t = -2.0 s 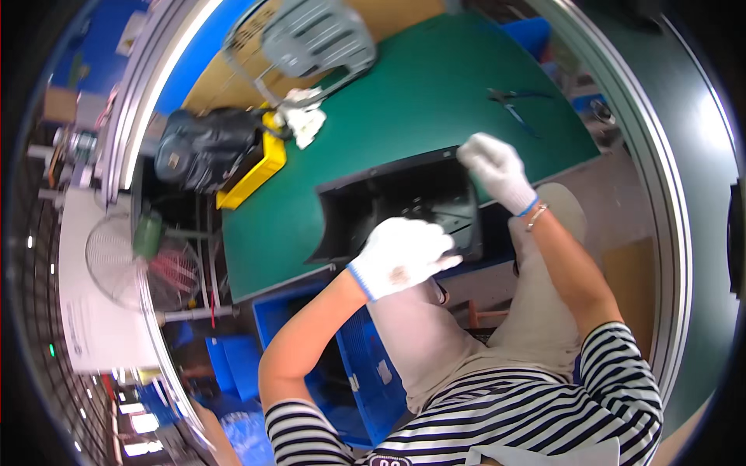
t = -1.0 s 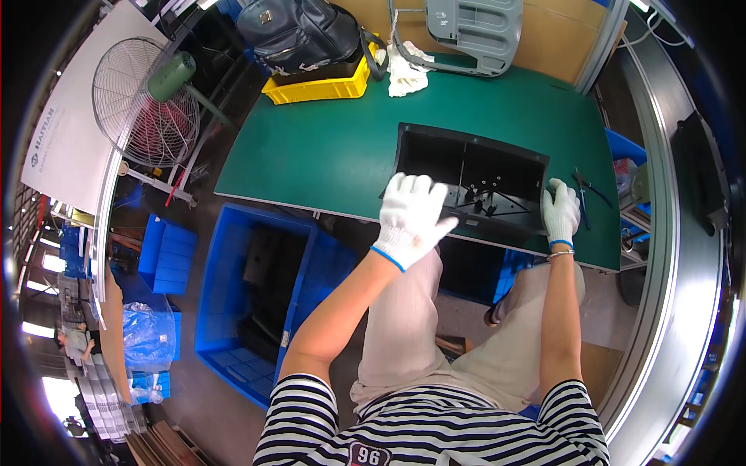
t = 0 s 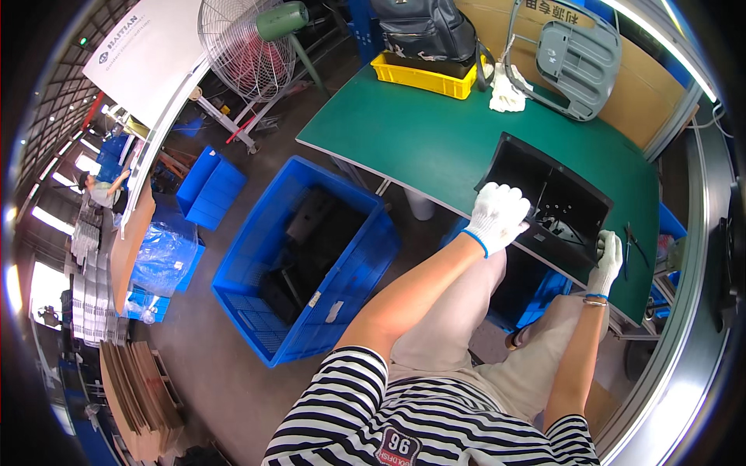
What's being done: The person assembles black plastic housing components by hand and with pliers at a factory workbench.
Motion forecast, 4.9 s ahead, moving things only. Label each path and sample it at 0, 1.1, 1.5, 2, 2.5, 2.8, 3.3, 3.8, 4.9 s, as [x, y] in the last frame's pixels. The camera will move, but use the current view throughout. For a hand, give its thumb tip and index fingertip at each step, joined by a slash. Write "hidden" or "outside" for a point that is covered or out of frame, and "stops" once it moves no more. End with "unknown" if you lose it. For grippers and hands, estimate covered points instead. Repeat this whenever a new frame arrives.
black plastic housing: [547, 200] [553, 211] [538, 225] [505, 297] [505, 297] [505, 297] [586, 223] [556, 222] [539, 238]
left hand: [524, 224]/[518, 213] [536, 223]/[527, 209] [535, 214]/[532, 182] [459, 220]/[442, 211] [460, 241]/[453, 234] [479, 246]/[477, 248] [517, 232]/[519, 199] [532, 241]/[531, 215] [527, 237]/[522, 220]
right hand: [611, 233]/[603, 232] [610, 242]/[611, 235] [601, 236]/[603, 236] [612, 223]/[614, 220] [606, 221]/[606, 222] [618, 238]/[618, 229] [601, 236]/[601, 234] [604, 240]/[603, 233] [599, 240]/[597, 229]

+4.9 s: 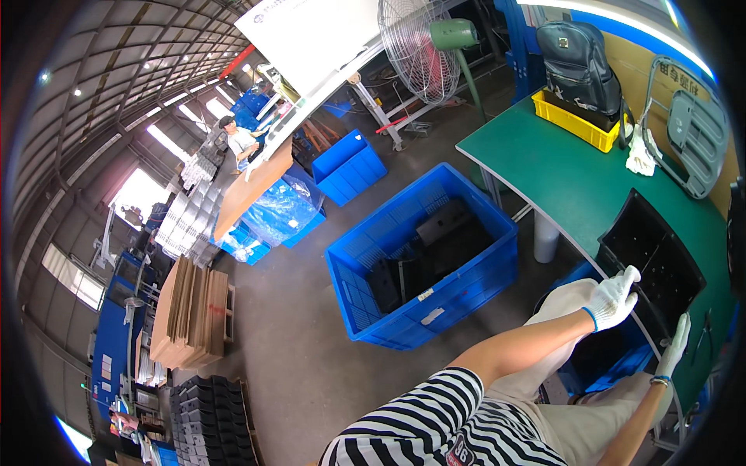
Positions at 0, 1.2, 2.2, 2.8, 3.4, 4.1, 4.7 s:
black plastic housing: [650, 268] [658, 231] [574, 183] [586, 181] stops
left hand: [631, 295]/[632, 277] [627, 244]/[625, 203] [546, 198]/[552, 188] [555, 189]/[562, 182] [562, 170]/[567, 173] [540, 144]/[545, 157] [514, 320]/[509, 321]
right hand: [684, 324]/[685, 313] [676, 296]/[680, 287] [552, 273]/[569, 259] [560, 278]/[565, 276] [550, 271]/[554, 272] [549, 271]/[553, 271] [535, 294]/[548, 296]

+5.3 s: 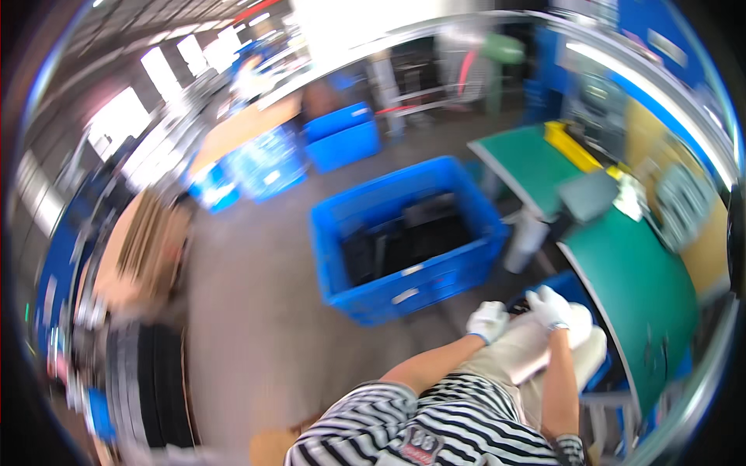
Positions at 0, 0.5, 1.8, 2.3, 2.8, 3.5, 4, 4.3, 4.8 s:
black plastic housing: hidden hidden hidden hidden [679, 346] [603, 297] [597, 307] [595, 311] [587, 319]
left hand: [501, 313]/[497, 311] [504, 314]/[499, 310] [542, 285]/[539, 282] [518, 293]/[516, 292] [585, 292]/[585, 293] [525, 296]/[525, 296] [556, 270]/[552, 269] [585, 266]/[580, 253] [575, 264]/[574, 260]
right hand: [526, 292]/[537, 299] [541, 294]/[545, 302] unknown

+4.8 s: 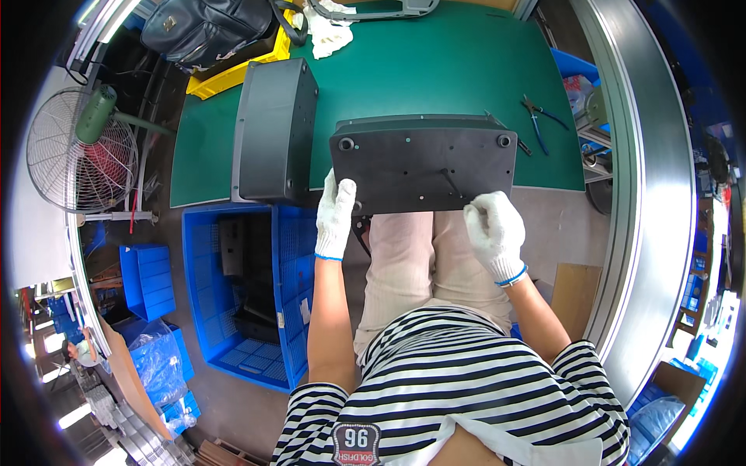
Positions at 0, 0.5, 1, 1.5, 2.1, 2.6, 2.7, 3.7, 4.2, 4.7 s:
black plastic housing: [423, 165] [420, 163] [431, 170] [440, 197] [442, 214] [436, 220] [428, 221] [419, 234] [428, 229] [257, 278]
left hand: [346, 182]/[343, 169] [338, 179]/[342, 166] [332, 199]/[312, 175] [365, 240]/[354, 194] [329, 242]/[342, 215] [327, 241]/[333, 218] [348, 249]/[318, 225] [322, 238]/[334, 229] [341, 276]/[342, 259] [244, 360]/[244, 336]
right hand: [468, 209]/[475, 210] [513, 196]/[510, 195] [530, 180]/[510, 173] [541, 206]/[525, 192] [536, 228]/[520, 211] [525, 240]/[516, 210] [522, 241]/[516, 208] [529, 202]/[503, 213] [510, 241]/[509, 207] [459, 232]/[434, 199]

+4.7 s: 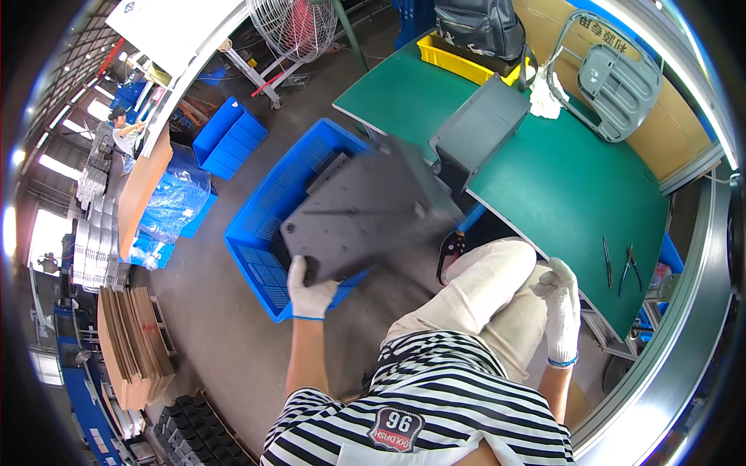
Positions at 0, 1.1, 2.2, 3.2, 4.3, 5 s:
black plastic housing: [367, 212] [340, 190] stops
left hand: [296, 258]/[312, 242] [431, 278]/[423, 280] [435, 291]/[428, 293] [377, 253]/[405, 239] [389, 245]/[410, 246] [406, 253]/[422, 258]
right hand: [565, 289]/[554, 262] [562, 292]/[542, 284] stops

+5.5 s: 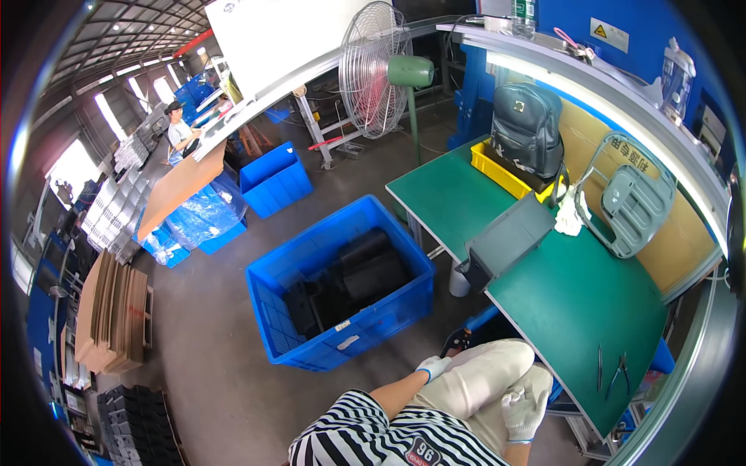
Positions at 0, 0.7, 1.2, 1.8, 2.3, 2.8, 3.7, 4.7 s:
left hand: [450, 359]/[444, 366] [448, 365]/[440, 370] [448, 370]/[440, 373] [511, 326]/[506, 326] [566, 315]/[559, 314] [563, 311]/[561, 296] stops
right hand: [549, 391]/[531, 384] [547, 390]/[529, 383] [547, 388]/[529, 380] [557, 326]/[559, 327] stops

